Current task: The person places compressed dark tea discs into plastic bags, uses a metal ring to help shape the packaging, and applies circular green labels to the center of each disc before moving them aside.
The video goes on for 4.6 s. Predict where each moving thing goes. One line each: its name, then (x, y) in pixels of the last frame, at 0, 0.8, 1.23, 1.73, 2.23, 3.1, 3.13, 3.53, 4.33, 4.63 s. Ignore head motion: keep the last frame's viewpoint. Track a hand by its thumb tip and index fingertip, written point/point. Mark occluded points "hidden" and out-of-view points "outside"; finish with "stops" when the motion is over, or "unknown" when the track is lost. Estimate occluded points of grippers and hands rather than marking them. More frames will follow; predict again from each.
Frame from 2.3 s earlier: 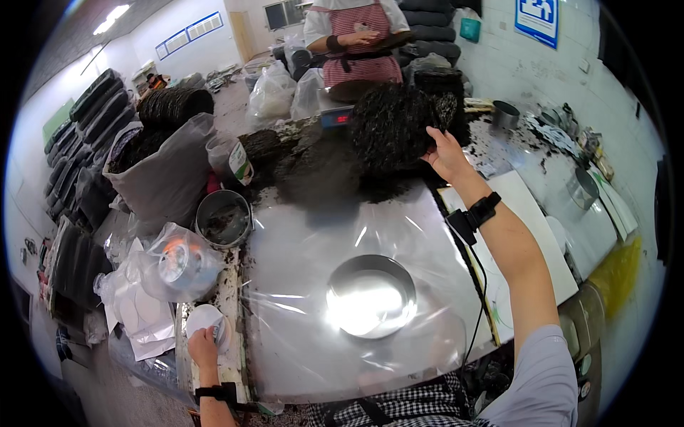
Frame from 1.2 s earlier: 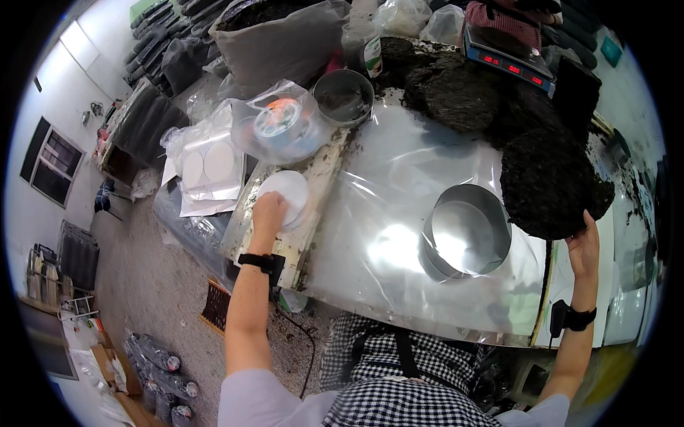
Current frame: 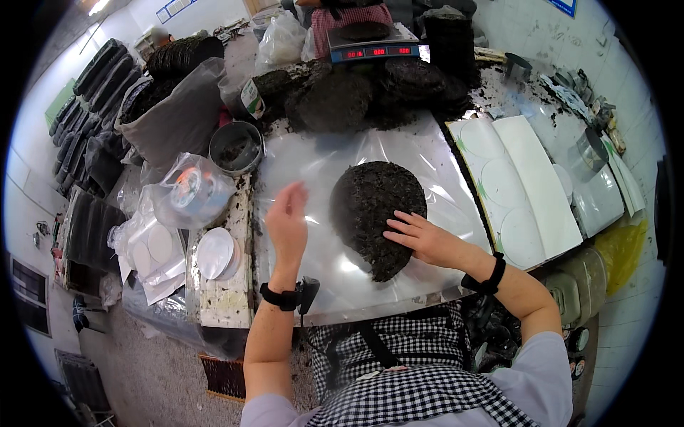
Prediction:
metal ring mold: (375, 210) (375, 210) (375, 210) (378, 214) (386, 220) (382, 212) stops
dark compressed disc: (331, 100) (331, 100) (331, 100) (331, 100) (331, 100) (364, 62) (369, 70) (374, 209) (435, 137) (381, 185)
left hand: (296, 192)/(301, 183) (360, 229)/(356, 192) (361, 225)/(361, 213) (401, 258)/(389, 247) (406, 262)/(394, 257) (406, 255)/(391, 252) (405, 254)/(392, 247) (394, 287)/(397, 270) (400, 228)/(397, 197) (338, 171)/(345, 173)
right hand: (412, 248)/(387, 235) (400, 229)/(392, 192) (395, 230)/(392, 220) (396, 161)/(398, 172) (337, 113)/(327, 97) (405, 61)/(398, 54) (409, 72)/(401, 64) (410, 243)/(384, 229) (472, 158)/(470, 138) (423, 218)/(416, 186)

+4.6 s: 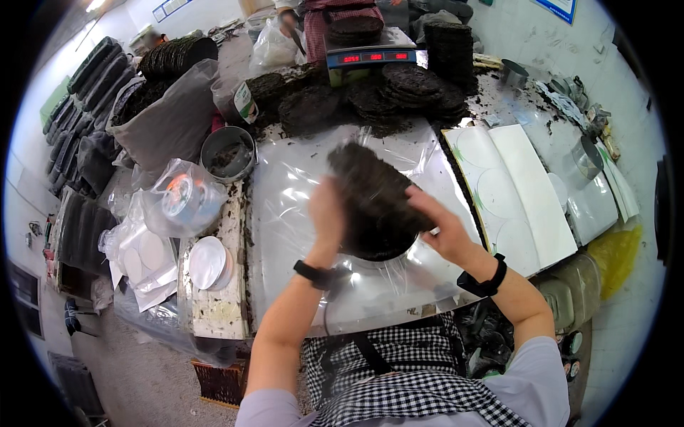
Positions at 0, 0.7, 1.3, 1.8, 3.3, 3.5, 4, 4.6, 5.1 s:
dark compressed disc: (376, 197) (372, 221) (377, 224) (367, 212) (372, 221) stops
clear plastic sheet: (361, 226) (361, 226) (361, 226) (361, 226) (364, 191) (364, 195) (365, 195) (363, 190) (365, 225)
left hand: (331, 183)/(339, 184) (334, 228)/(331, 199) (335, 204)/(332, 194) (269, 260)/(269, 257) (364, 225)/(368, 204) (367, 227)/(365, 197) (369, 229)/(363, 196) (377, 231)/(371, 193) (368, 234)/(357, 221)
right hand: (419, 231)/(412, 200) (363, 252)/(347, 222) (365, 252)/(351, 228) (358, 233)/(343, 218) (365, 238)/(371, 239) (374, 239)/(364, 223) (398, 214)/(399, 205) (393, 175)/(379, 162) (362, 211)/(360, 211)

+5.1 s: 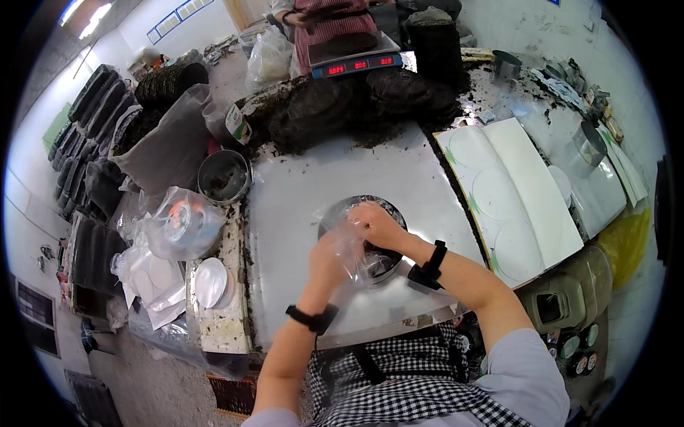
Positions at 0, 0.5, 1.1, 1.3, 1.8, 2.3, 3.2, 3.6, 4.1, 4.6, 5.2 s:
white label backing sheet: (488, 203) (488, 203) (488, 203) (488, 203) (488, 203) (488, 203) (500, 191) (536, 185) stops
small white sachet: hidden hidden hidden hidden hidden hidden hidden (477, 109) (404, 138) (416, 167) hidden
left hand: (361, 249)/(349, 236) (362, 240)/(359, 234) (373, 255)/(363, 229) (372, 248)/(365, 231) (373, 254)/(369, 230) (365, 251)/(367, 236) (358, 263)/(362, 246) (366, 271)/(369, 250) (368, 252)/(370, 236) (372, 255)/(370, 240) (366, 248)/(371, 229)
right hand: (354, 226)/(352, 226) (374, 243)/(364, 219) (377, 256)/(369, 250) (387, 241)/(369, 227) (388, 234)/(389, 202) (441, 237)/(445, 199) (498, 124)/(496, 123) (479, 112)/(481, 113) (440, 124)/(437, 119) (406, 172)/(400, 162) (461, 215)/(455, 200)

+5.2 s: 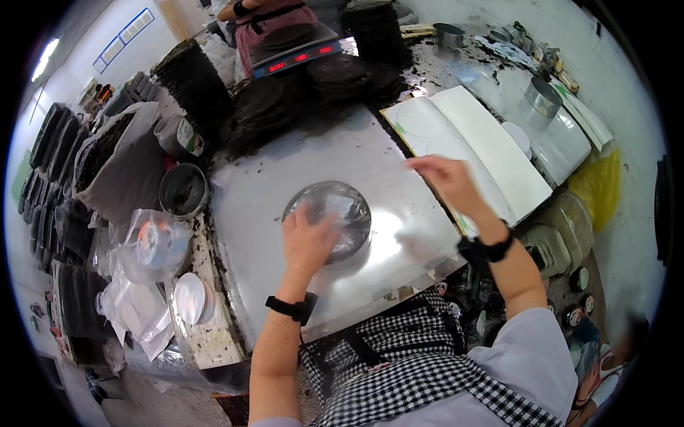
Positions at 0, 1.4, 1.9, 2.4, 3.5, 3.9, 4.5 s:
metal ring mold: (327, 224) (327, 224) (327, 224) (327, 224) (327, 224) (340, 220) (219, 219)
round green label: hidden (480, 213) (327, 212) (330, 219) (330, 228) (337, 221) (329, 226)
left hand: (333, 232)/(334, 212) (338, 241)/(333, 217) (349, 235)/(332, 216) (335, 246)/(320, 217) (303, 237)/(294, 234) (301, 224)/(298, 214) (216, 257)/(217, 254)
right hand: (419, 181)/(411, 168) (497, 205)/(498, 202) (315, 194)/(329, 180) (319, 228)/(311, 199) (326, 263)/(307, 230) (329, 257)/(310, 223) (351, 192)/(368, 169)

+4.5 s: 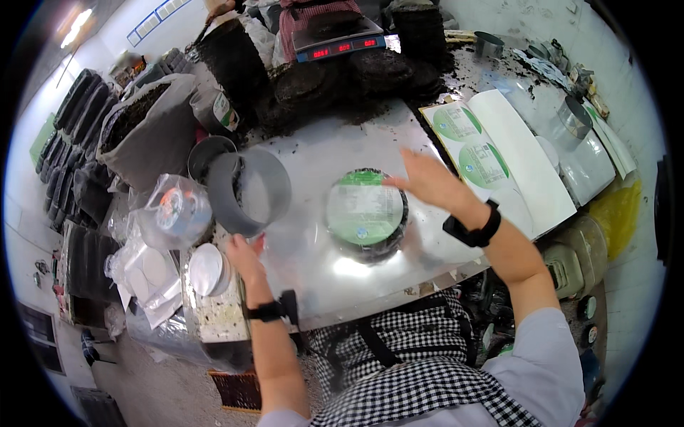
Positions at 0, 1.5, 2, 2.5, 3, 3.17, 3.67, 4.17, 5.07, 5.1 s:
metal ring mold: (250, 191) (277, 180) (406, 198) (363, 292) (353, 201) stops
left hand: (242, 228)/(242, 226) (325, 304)/(321, 296) (322, 285)/(319, 285) (312, 233)/(304, 234) (331, 301)/(332, 291) (334, 323)/(340, 289) (330, 319)/(332, 280) (313, 306)/(301, 276) (234, 278)/(207, 262) (236, 282)/(211, 267)
right hand: (391, 178)/(409, 159) (301, 213)/(302, 208) (438, 241)/(439, 228) (402, 318)/(403, 307) (463, 289)/(466, 275) (487, 342)/(502, 325) (442, 357)/(440, 353) (499, 272)/(495, 267) (410, 97)/(407, 78) (402, 95)/(399, 70)

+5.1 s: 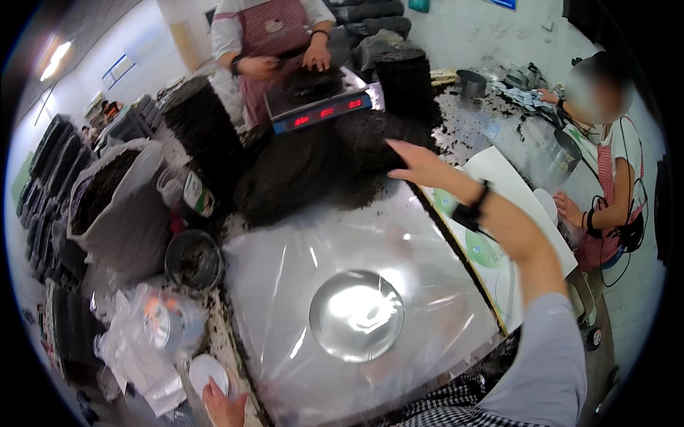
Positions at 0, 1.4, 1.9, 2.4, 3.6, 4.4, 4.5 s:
metal ring mold: (356, 316) (356, 316) (356, 316) (356, 316) hidden (341, 312) (353, 313)
clear plastic sheet: (358, 307) (358, 307) (358, 307) (358, 307) (358, 307) (354, 323) (369, 323)
dark compressed disc: (383, 136) (489, 241) (503, 215) (497, 199) (353, 319) (343, 312) (356, 313)
dark compressed disc: hidden (481, 260) (485, 249) (485, 249) (485, 249) (485, 249) (491, 247)
left hand: (244, 398)/(214, 387) (210, 381)/(202, 378) (225, 392)/(216, 385) (215, 381)/(212, 381) (339, 345)/(320, 310) (349, 349)/(336, 333) (364, 360)/(351, 345)
right hand: (388, 182)/(382, 151) (487, 271)/(484, 250) (527, 224)/(523, 211) (538, 219)/(534, 203) (391, 342)/(373, 319) (400, 300)/(393, 281) (469, 275)/(469, 242)

